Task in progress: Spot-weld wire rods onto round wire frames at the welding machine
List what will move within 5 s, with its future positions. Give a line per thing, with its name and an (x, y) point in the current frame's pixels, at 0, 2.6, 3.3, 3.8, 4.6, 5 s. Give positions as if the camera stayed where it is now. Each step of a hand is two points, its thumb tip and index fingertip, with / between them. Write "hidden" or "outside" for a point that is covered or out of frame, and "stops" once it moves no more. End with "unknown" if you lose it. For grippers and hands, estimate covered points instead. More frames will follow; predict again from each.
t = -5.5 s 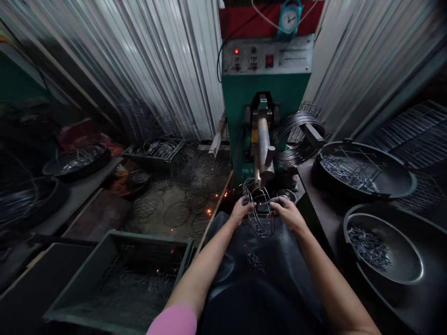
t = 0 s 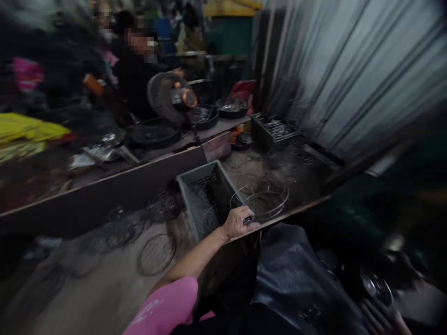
round wire rack: (260, 201) (345, 301) (333, 310) (322, 308) (317, 292) (317, 293)
left hand: (257, 226)/(253, 223) (313, 254)/(320, 254) (314, 256)/(317, 251) (312, 260)/(316, 254) (304, 252)/(310, 247) (305, 253)/(310, 249)
right hand: (375, 290)/(357, 273) outside unknown

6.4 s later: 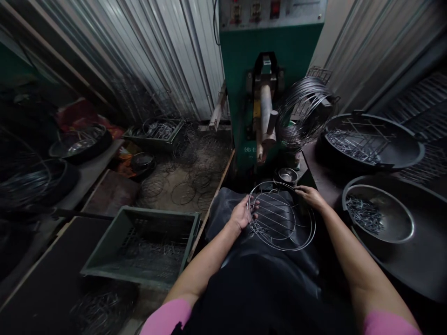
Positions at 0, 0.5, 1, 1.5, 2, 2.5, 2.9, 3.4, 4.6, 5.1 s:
round wire rack: (277, 214) (277, 211) (280, 204) (266, 195) (276, 199) (267, 196) (267, 198) (264, 184) (270, 181) (266, 174)
large wire ring: (282, 217) (280, 207) (282, 200) (267, 186) (276, 190) (267, 189) (267, 194) (264, 180) (270, 175) (266, 169)
left hand: (248, 196)/(252, 199) (248, 192)/(252, 194) (249, 188)/(254, 188) (248, 193)/(244, 185) (264, 197)/(268, 177) (260, 197)/(266, 184) (259, 206)/(258, 190) (254, 189)/(252, 171) (260, 182)/(259, 177) (255, 174)/(253, 171)
right hand: (293, 190)/(293, 190) (305, 206)/(309, 198) (287, 221)/(278, 217) (289, 192)/(289, 194) (288, 190)/(289, 190) (277, 193)/(274, 191) (278, 194)/(278, 197) (280, 180)/(283, 185) (280, 174)/(278, 176) (277, 170)/(274, 170)

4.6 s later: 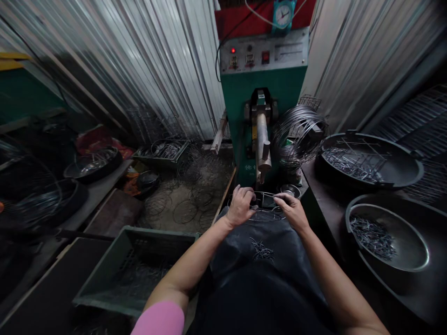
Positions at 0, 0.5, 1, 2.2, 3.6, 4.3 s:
round wire rack: (265, 205) (261, 197) (262, 198) (265, 204) (263, 193) (260, 195)
large wire ring: (265, 198) (261, 192) (262, 193) (265, 199) (262, 188) (261, 190)
left hand: (257, 205)/(255, 200) (252, 197)/(250, 195) (254, 197)/(251, 192) (258, 205)/(255, 201) (256, 191)/(253, 188) (237, 189)/(235, 188)
right hand: (275, 198)/(274, 199) (272, 194)/(270, 194) (271, 193)/(272, 197) (275, 200)/(276, 204) (272, 184)/(273, 188) (286, 194)/(284, 194)

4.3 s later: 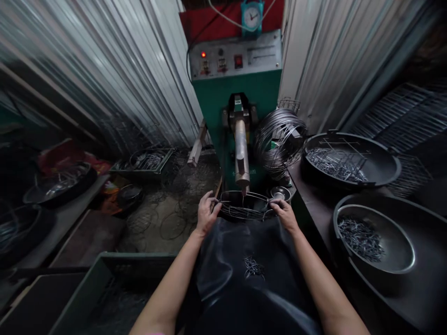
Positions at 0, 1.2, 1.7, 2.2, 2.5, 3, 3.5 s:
round wire rack: (244, 207) (244, 210) (237, 213) (237, 221) (234, 219) (239, 217) (239, 215)
large wire ring: (244, 202) (244, 206) (238, 209) (239, 217) (235, 215) (239, 212) (239, 210)
metal pliers: hidden hidden outside outside (388, 330) (260, 229) (254, 218)
left hand: (219, 204)/(216, 202) (247, 215)/(237, 210) (233, 215)/(227, 211) (235, 222)/(230, 223) (231, 222)/(224, 220) (240, 220)/(230, 217) (244, 221)/(234, 217)
right hand: (271, 203)/(269, 203) (266, 220)/(264, 218) (301, 257)/(299, 249) outside (380, 322)/(379, 321) (265, 219)/(263, 215) (259, 216)/(258, 212)

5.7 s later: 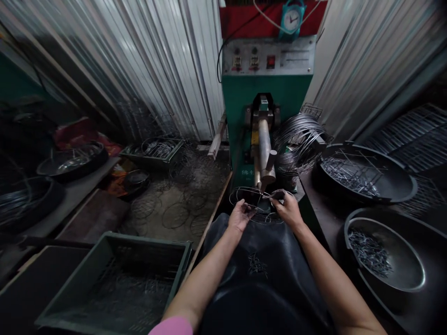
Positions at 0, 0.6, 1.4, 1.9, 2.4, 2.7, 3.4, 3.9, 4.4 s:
round wire rack: hidden (258, 206) (262, 208) (251, 220) (247, 226) (249, 224) (255, 206) stops
large wire ring: hidden (259, 201) (263, 205) (252, 215) (248, 221) (249, 219) (255, 201) stops
metal pliers: (273, 196) (296, 204) (295, 207) (278, 221) (263, 216) (272, 217) (272, 202) (271, 199) (270, 193)
right hand: (272, 198)/(272, 199) (295, 204)/(291, 202) (294, 211)/(291, 209) (277, 225)/(275, 221) (259, 220)/(260, 217) (268, 220)/(264, 219) (268, 203)/(267, 201) (267, 200)/(266, 200) (269, 195)/(267, 195)

